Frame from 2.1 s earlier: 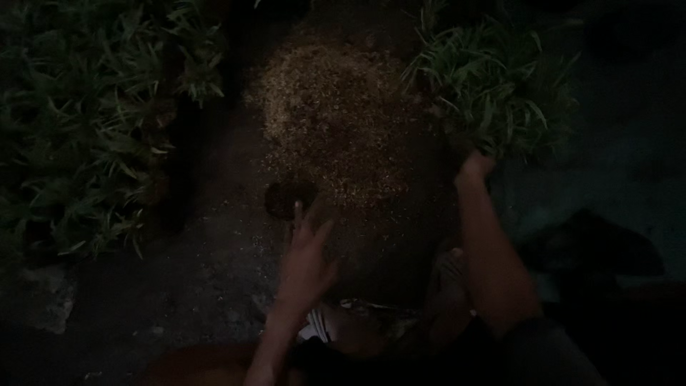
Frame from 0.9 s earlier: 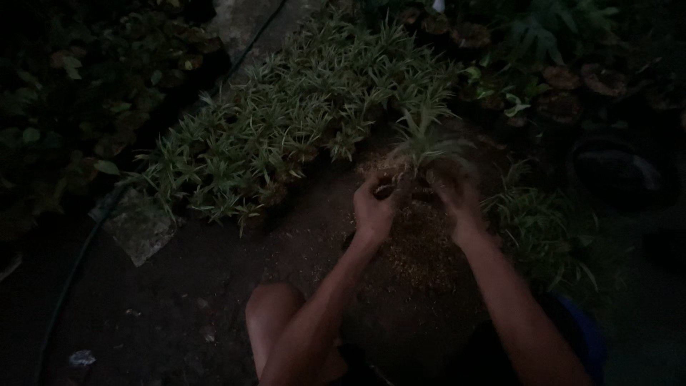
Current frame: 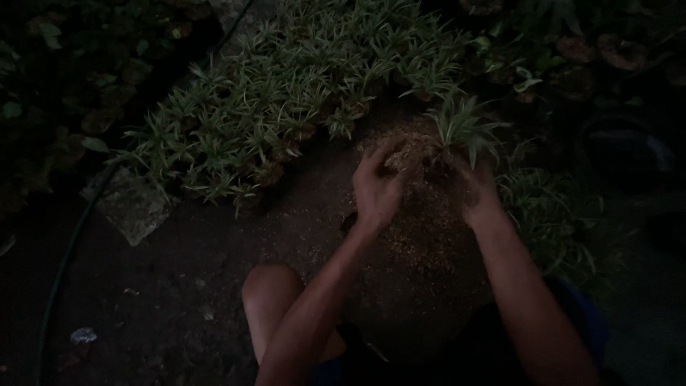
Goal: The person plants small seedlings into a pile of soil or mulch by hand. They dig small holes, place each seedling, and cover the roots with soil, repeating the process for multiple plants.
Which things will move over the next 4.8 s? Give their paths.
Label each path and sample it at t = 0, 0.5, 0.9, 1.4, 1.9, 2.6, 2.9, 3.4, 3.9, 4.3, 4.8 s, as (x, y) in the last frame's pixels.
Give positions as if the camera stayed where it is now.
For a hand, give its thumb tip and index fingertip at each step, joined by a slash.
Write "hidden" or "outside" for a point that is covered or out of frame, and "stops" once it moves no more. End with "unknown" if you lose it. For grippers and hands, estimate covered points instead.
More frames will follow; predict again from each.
striped-leaf spider plant seedling: (461, 133) (442, 141) (449, 137) (442, 138) (421, 150) (404, 160) (397, 162) (408, 166) (406, 152) (397, 156) (384, 161)
left hand: (415, 161)/(401, 138) (409, 162)/(407, 151) (382, 171)/(373, 169) (297, 232)/(294, 225) (390, 204)/(381, 187) (366, 184)/(363, 177) (349, 178)/(345, 174) (309, 215)/(302, 207) (343, 218)/(345, 208) (381, 191)/(380, 176) (396, 192)/(399, 182)
right hand: (456, 162)/(463, 145) (435, 168)/(440, 150) (456, 163)/(471, 148) (466, 164)/(456, 160) (430, 179)/(437, 162) (417, 180)/(424, 168) (420, 179)/(424, 168) (420, 173)/(427, 166) (421, 165)/(408, 166) (403, 180)/(401, 166) (416, 182)/(411, 176)

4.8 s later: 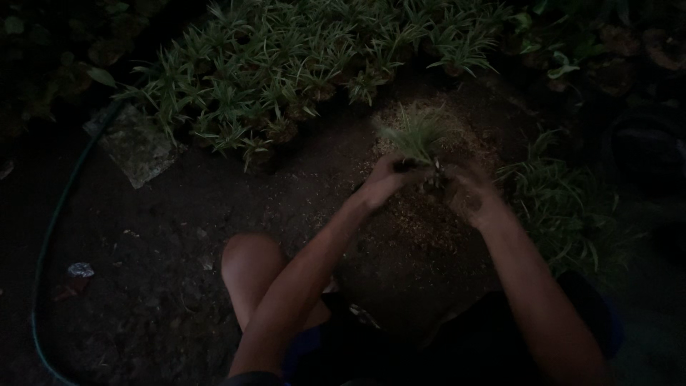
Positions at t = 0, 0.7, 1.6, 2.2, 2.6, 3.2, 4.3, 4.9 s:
striped-leaf spider plant seedling: (419, 140) (410, 144) (394, 143) (377, 161) (363, 179) (365, 183) (365, 182) (359, 180)
left hand: (428, 176)/(430, 166) (426, 165)/(420, 156) (398, 160)/(396, 152) (372, 171)/(363, 171) (354, 188)/(349, 182) (355, 190)/(353, 186) (351, 189)/(352, 184) (347, 189)/(347, 183)
right hand: (448, 168)/(441, 161) (433, 166)/(423, 161) (433, 155)/(433, 148) (387, 189)/(392, 188) (367, 197)/(371, 192) (359, 191)/(360, 188) (387, 206)/(402, 195) (366, 180)/(378, 169)

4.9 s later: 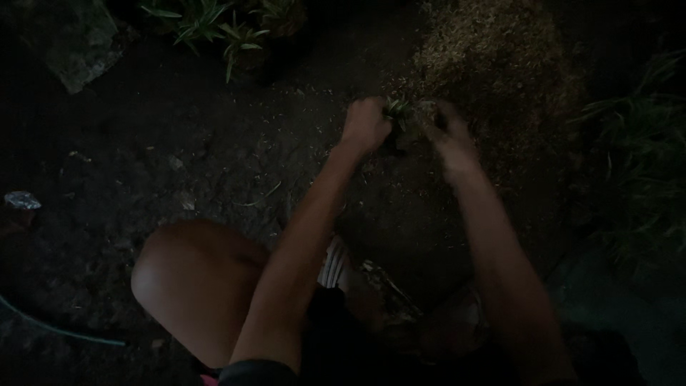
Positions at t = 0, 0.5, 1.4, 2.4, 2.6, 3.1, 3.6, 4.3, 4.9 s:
striped-leaf spider plant seedling: (401, 113) (412, 118) (414, 128) (417, 132) (427, 139) (429, 152) (419, 136) (427, 151) (424, 143)
left hand: (382, 124)/(382, 114) (390, 129)/(390, 121) (390, 133)/(401, 118) (396, 140)/(401, 128) (402, 141)/(403, 142) (408, 157)/(409, 149) (420, 163)/(418, 154) (410, 155)/(410, 152) (403, 154)/(408, 135)
right hand: (420, 118)/(436, 100) (421, 144)/(429, 119) (437, 145)/(443, 145) (441, 134)/(441, 109) (454, 109)/(461, 64) (446, 157)/(446, 124) (402, 133)/(400, 111) (383, 104)/(416, 124) (436, 164)/(448, 123)

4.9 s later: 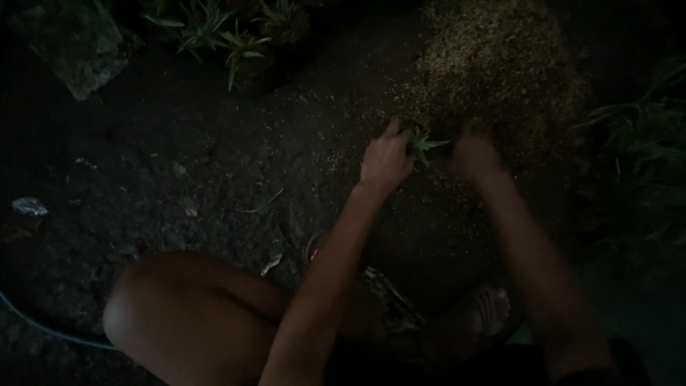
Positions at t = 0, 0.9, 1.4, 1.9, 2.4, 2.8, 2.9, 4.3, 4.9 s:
striped-leaf spider plant seedling: (423, 146) (408, 144) (419, 156) (422, 138) (426, 136) (423, 116) (426, 118) (432, 134) (429, 134)
left hand: (402, 157)/(407, 138) (405, 171)/(415, 154) (398, 164)/(405, 147) (403, 150)/(401, 141) (408, 152)/(406, 137) (406, 128)/(398, 111) (409, 125)/(402, 109) (409, 143)/(405, 129) (406, 146)/(403, 133)
right hand: (436, 167)/(447, 126) (413, 129)/(410, 116) (448, 154)/(433, 122) (506, 145)/(528, 138) (475, 162)/(483, 167) (426, 162)/(432, 142) (416, 160)/(427, 133) (431, 177)/(420, 159) (434, 153)/(434, 140)

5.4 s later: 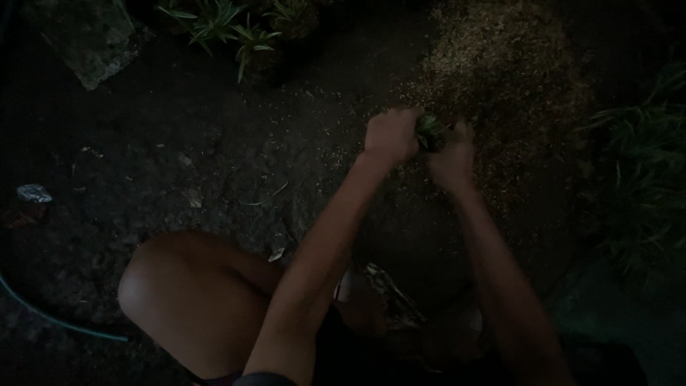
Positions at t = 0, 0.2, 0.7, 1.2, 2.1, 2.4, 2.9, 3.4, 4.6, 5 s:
striped-leaf spider plant seedling: (428, 127) (427, 124) (441, 128) (423, 138) (411, 142) (414, 144) (419, 144) (415, 149) (421, 149) (423, 147)
small black planting bag: (419, 147) (419, 147) (419, 147) (407, 153) (408, 160) (410, 164) (414, 163) (407, 170) (403, 165) (411, 166)
left hand: (408, 136)/(414, 119) (417, 133)/(413, 123) (395, 151)/(400, 123) (402, 147)/(401, 134) (383, 156)/(386, 135) (382, 151)/(381, 134) (388, 151)/(383, 150) (392, 163)/(382, 140) (384, 157)/(377, 146) (393, 148)/(385, 140)
right hand: (421, 144)/(437, 123) (419, 137)/(422, 130) (416, 134)/(425, 134) (412, 159)/(430, 135) (426, 155)/(433, 133) (432, 153)/(444, 133) (435, 151)/(444, 146) (401, 158)/(408, 144) (407, 158)/(416, 151) (430, 150)/(438, 138)

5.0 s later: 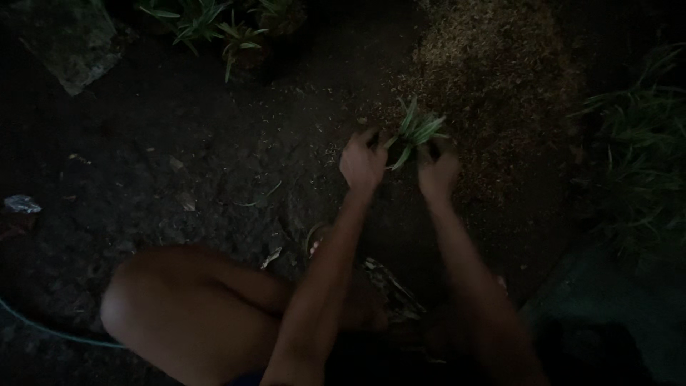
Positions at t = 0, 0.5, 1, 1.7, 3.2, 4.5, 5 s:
striped-leaf spider plant seedling: (414, 133) (414, 138) (402, 144) (410, 146) (403, 132) (401, 116) (409, 143)
left hand: (385, 135)/(376, 128) (396, 156)/(389, 119) (403, 148)/(402, 133) (392, 165)/(400, 135) (382, 131)/(376, 115) (393, 137)/(384, 103) (395, 152)/(401, 131)
right hand: (421, 135)/(429, 123) (423, 143)/(426, 129) (416, 138)/(416, 119) (416, 131)/(416, 119) (416, 125)/(411, 110) (410, 125)/(417, 123) (426, 145)/(427, 111)

